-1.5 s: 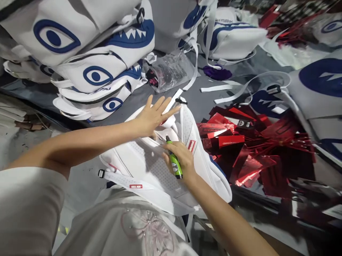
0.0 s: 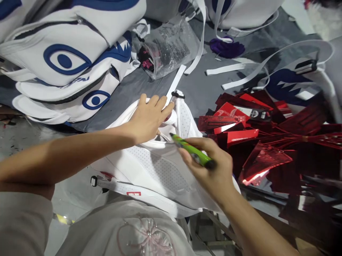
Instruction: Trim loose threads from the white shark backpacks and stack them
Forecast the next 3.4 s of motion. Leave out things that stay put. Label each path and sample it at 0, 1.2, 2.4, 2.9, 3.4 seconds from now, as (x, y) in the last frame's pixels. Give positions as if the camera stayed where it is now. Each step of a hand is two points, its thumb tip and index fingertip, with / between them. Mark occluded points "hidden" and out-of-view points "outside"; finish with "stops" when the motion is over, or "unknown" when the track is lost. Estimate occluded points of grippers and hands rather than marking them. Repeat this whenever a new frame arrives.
green thread trimmer pen: (194, 152) (171, 148) (157, 143) (151, 139) (155, 138)
white shark backpack: (160, 164) (156, 162) (171, 165) (168, 162) (167, 165)
left hand: (160, 127)/(173, 103) (156, 126)/(173, 103) (135, 119)/(165, 100) (134, 116)/(165, 100) (132, 114)/(163, 101)
right hand: (182, 151)/(185, 144) (170, 146)/(163, 144) (148, 140)/(146, 133) (145, 138)/(144, 133) (150, 140)/(148, 141)

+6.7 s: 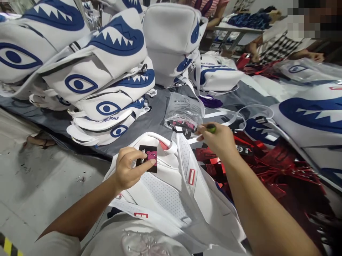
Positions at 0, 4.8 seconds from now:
green thread trimmer pen: (211, 129) (249, 212)
white shark backpack: (310, 128) (163, 184)
clear plastic bag of cards: (183, 114) (192, 114)
left hand: (143, 159)/(155, 162) (136, 154)/(119, 139)
right hand: (191, 127)/(194, 135) (242, 197)/(236, 200)

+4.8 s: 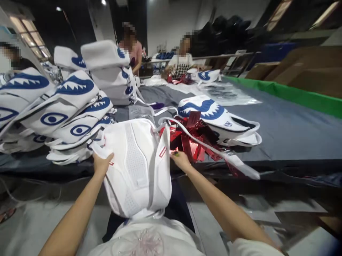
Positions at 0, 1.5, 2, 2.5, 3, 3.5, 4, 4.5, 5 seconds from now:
green thread trimmer pen: (176, 153) (165, 152) (164, 152) (164, 150) (160, 149) (154, 157) (158, 161) (159, 158) (156, 152)
white shark backpack: (136, 167) (131, 151) (129, 149) (130, 150) (132, 155) (151, 165) (153, 165) (156, 167) (153, 165)
left hand: (111, 153)/(96, 148) (146, 154)/(146, 150) (147, 150)/(146, 154) (146, 150)/(147, 154) (142, 148)/(140, 144) (144, 158)/(138, 154) (142, 148)/(149, 132) (144, 150)/(153, 129) (146, 144)/(152, 130)
right hand: (169, 146)/(171, 151) (157, 148)/(160, 149) (154, 149)/(155, 151) (154, 148)/(155, 150) (152, 149)/(151, 144) (150, 152)/(147, 152) (154, 159)/(149, 157) (152, 160)/(150, 152) (153, 153)/(150, 150)

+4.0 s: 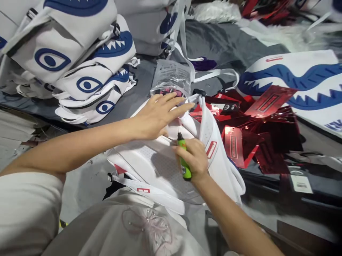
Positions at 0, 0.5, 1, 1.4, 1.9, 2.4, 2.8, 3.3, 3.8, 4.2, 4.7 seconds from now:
green thread trimmer pen: (183, 156) (187, 152) (183, 139) (184, 140) (178, 138) (170, 135) (172, 135) (165, 131) (162, 130) (160, 127) (176, 99)
white shark backpack: (174, 156) (176, 154) (173, 151) (172, 151) (175, 153) (180, 155) (181, 154) (177, 150) (181, 151) (178, 150) (168, 141)
left hand: (164, 128)/(184, 107) (166, 128)/(190, 101) (171, 122)/(187, 103) (174, 124)/(188, 104) (165, 122)/(185, 104) (155, 124)/(177, 98) (152, 119)/(177, 99) (149, 117)/(174, 100) (146, 116)/(168, 97) (146, 117)/(168, 98) (138, 122)/(164, 106)
right hand: (177, 149)/(171, 147) (175, 151)/(175, 138) (178, 139)/(174, 133) (176, 137)/(172, 134) (174, 137)/(172, 135) (165, 133)/(162, 126) (166, 132)/(162, 127) (160, 129)/(156, 124) (157, 128)/(152, 122) (157, 128)/(153, 124) (175, 103)/(175, 98)

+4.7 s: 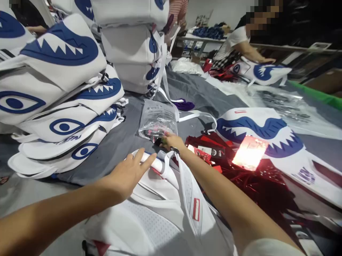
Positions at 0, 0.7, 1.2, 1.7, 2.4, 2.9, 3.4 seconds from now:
green thread trimmer pen: (165, 139) (218, 137) (206, 231) (158, 184) (136, 185) outside outside
white shark backpack: (160, 210) (164, 232) outside (158, 245) (156, 241) outside hidden
black and pink card: (160, 142) (188, 138) (164, 198) (150, 185) hidden hidden hidden
left hand: (123, 179)/(153, 155) (155, 171)/(157, 142) (162, 210)/(153, 202) (127, 192)/(118, 168) (125, 185)/(116, 164) outside/(177, 226) unknown
right hand: (163, 144)/(163, 138) (192, 133)/(189, 133) (169, 217)/(172, 209) (159, 187)/(149, 184) (145, 185)/(140, 186) outside outside/(333, 63)

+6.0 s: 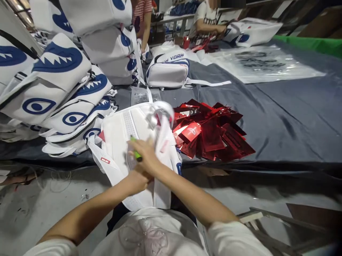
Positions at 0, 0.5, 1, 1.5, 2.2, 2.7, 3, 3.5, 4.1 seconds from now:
green thread trimmer pen: (135, 149) (169, 151) (180, 147) (176, 143) (174, 138) (176, 143) (190, 162) (162, 156) (163, 161)
white shark backpack: (140, 153) (137, 153) (133, 152) (134, 151) (135, 149) (142, 160) (175, 145) (168, 164) (174, 184)
left hand: (146, 159)/(150, 162) (163, 144)/(156, 138) (154, 145)/(151, 133) (154, 142)/(153, 141) (154, 142)/(153, 143) (151, 141)/(148, 134) (159, 150)/(149, 142) (141, 142)/(142, 123) (147, 152)/(155, 128)
right hand: (130, 152)/(127, 144) (166, 149)/(162, 141) (169, 144)/(171, 136) (163, 141)/(164, 141) (162, 138)/(162, 140) (164, 141)/(164, 137) (161, 151)/(154, 141) (150, 156)/(148, 151) (157, 162)/(151, 157)

